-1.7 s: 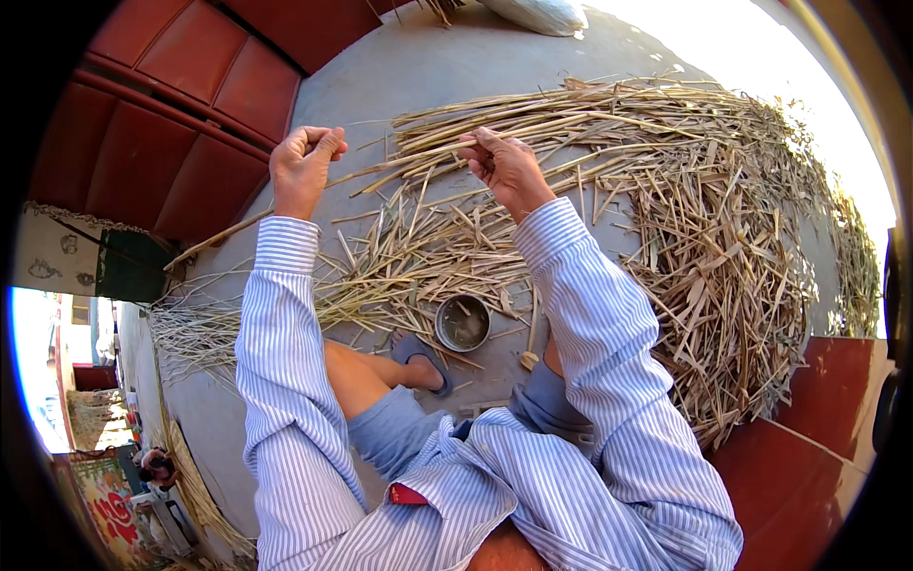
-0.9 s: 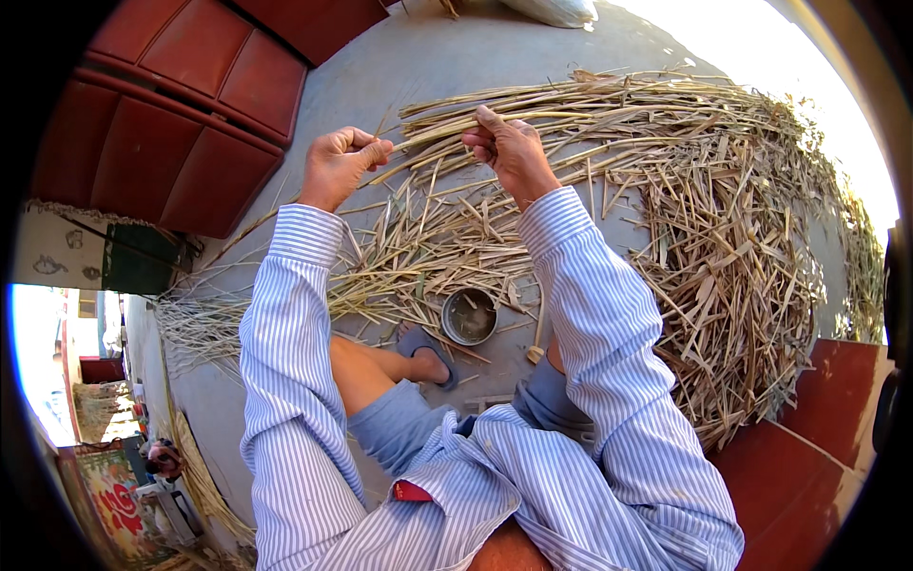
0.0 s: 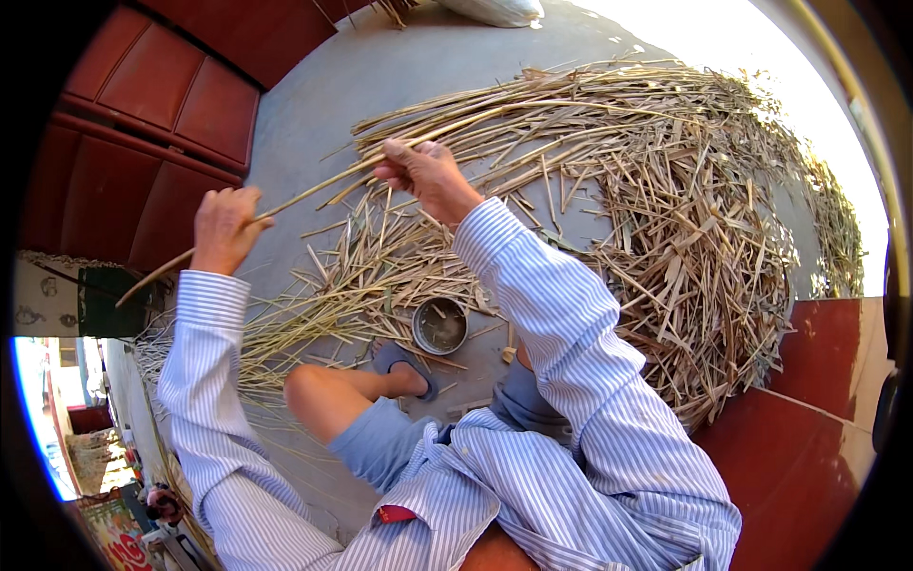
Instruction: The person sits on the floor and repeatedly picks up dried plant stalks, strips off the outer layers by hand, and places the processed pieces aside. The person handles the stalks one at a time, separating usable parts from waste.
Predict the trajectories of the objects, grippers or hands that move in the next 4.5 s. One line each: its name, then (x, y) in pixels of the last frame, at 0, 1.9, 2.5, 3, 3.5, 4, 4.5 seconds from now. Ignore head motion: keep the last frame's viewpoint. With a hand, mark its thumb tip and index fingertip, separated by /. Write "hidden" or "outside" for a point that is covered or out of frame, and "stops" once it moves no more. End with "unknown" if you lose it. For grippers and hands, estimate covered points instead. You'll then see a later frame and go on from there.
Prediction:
long dried reed stalk: (349, 171) (385, 154) (389, 162) (380, 171) (387, 161) (356, 179) (366, 182)
left hand: (265, 219)/(252, 206) (337, 180)/(326, 172) (348, 190)/(342, 192) (274, 154)/(261, 162) (339, 195)/(328, 194) (290, 224)/(279, 227) (353, 198)/(344, 198)
right hand: (389, 142)/(383, 153) (459, 103)/(450, 113) (439, 119)/(428, 128) (444, 124)/(434, 134) (450, 117)/(438, 125) (446, 116)/(440, 130) (396, 147)/(392, 157)

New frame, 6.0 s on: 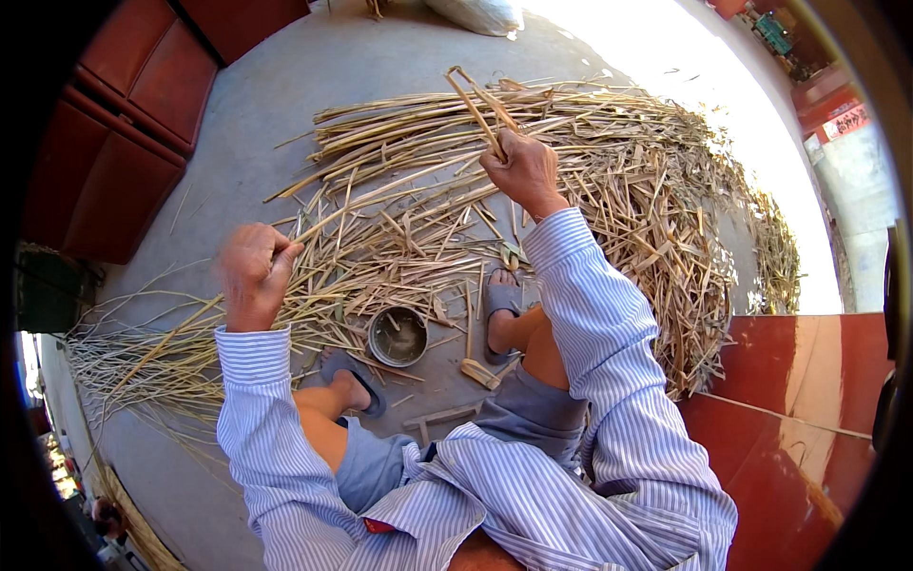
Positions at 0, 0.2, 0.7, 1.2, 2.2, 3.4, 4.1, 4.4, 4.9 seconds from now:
long dried reed stalk: (317, 226) (329, 236) (324, 220) (345, 222) (301, 242) (306, 260) (338, 226) (324, 237) (344, 231)
left hand: (297, 248)/(280, 250) (329, 251)/(311, 253) (320, 235)/(304, 238) (331, 245)/(315, 245) (284, 265)/(269, 270) (309, 267)/(298, 260) (335, 242)/(317, 245) (311, 262)/(295, 263) (336, 243)/(326, 236)
right hand: (490, 150)/(503, 152) (467, 171)/(482, 171) (516, 137)/(501, 148) (402, 158)/(400, 171) (452, 138)/(449, 133) (420, 139)/(414, 148) (376, 178)/(371, 187) (392, 157)/(391, 172) (400, 150)/(397, 164)

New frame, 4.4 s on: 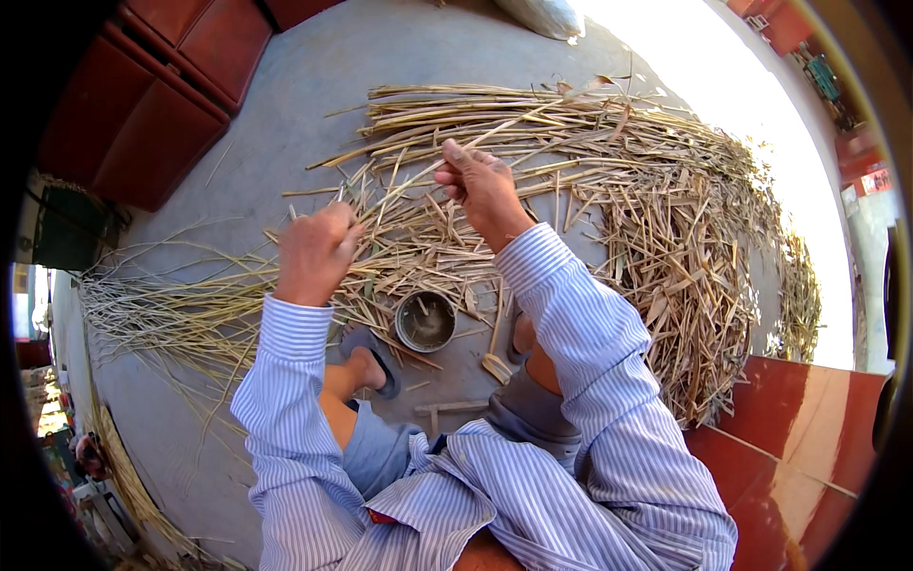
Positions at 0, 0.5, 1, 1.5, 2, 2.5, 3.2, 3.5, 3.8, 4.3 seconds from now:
long dried reed stalk: (374, 210) (392, 207) (380, 203) (392, 202) (364, 212) (375, 212) (358, 202) (368, 197) (379, 204) (368, 215)
left hand: (357, 232)/(340, 231) (386, 218)/(377, 209) (373, 218)/(364, 216) (384, 217)/(371, 216) (350, 232)/(342, 229) (360, 238)/(347, 233) (334, 222)/(330, 225) (347, 220)/(339, 221) (359, 225)/(347, 224) (345, 240)/(333, 235)
right hand: (454, 141)/(450, 155) (463, 135)/(457, 148) (477, 134)/(464, 140) (443, 145)/(442, 161) (524, 116)/(513, 120) (491, 125)/(484, 133) (498, 126)/(483, 119) (506, 122)/(495, 127) (509, 124)/(505, 135) (549, 121)/(545, 130)

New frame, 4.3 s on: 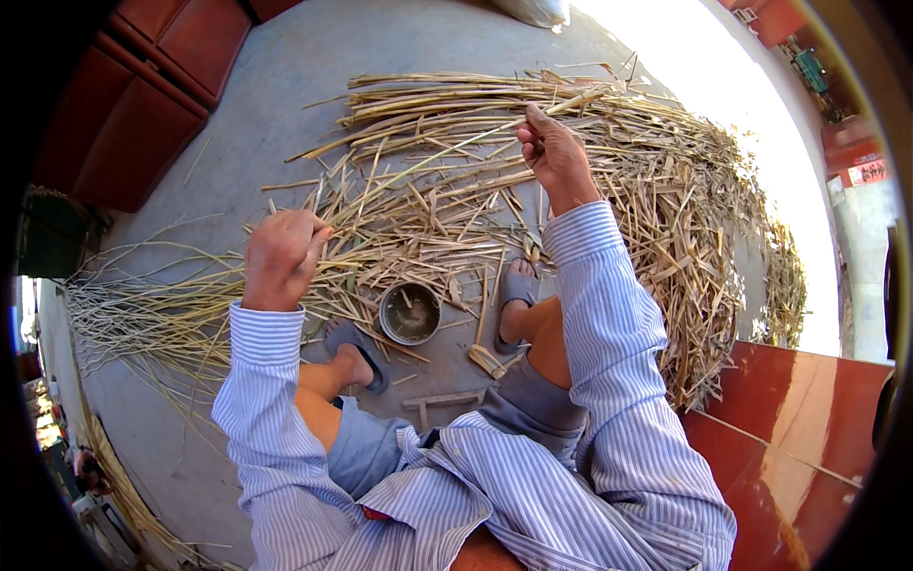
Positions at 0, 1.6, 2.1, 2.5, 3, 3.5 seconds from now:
long dried reed stalk: (351, 207) (192, 382) (103, 302) (103, 302) hidden hidden
left hand: (327, 233)/(315, 229) (351, 310)/(347, 306) (170, 325)/(176, 318) (338, 260)/(336, 257) (327, 271)/(322, 262) (343, 289)/(342, 269)
right hand: (537, 108)/(533, 117) (678, 317)/(681, 308) (657, 223)/(648, 221) (439, 244)/(444, 245) (425, 323)/(421, 316) (435, 197)/(431, 202)

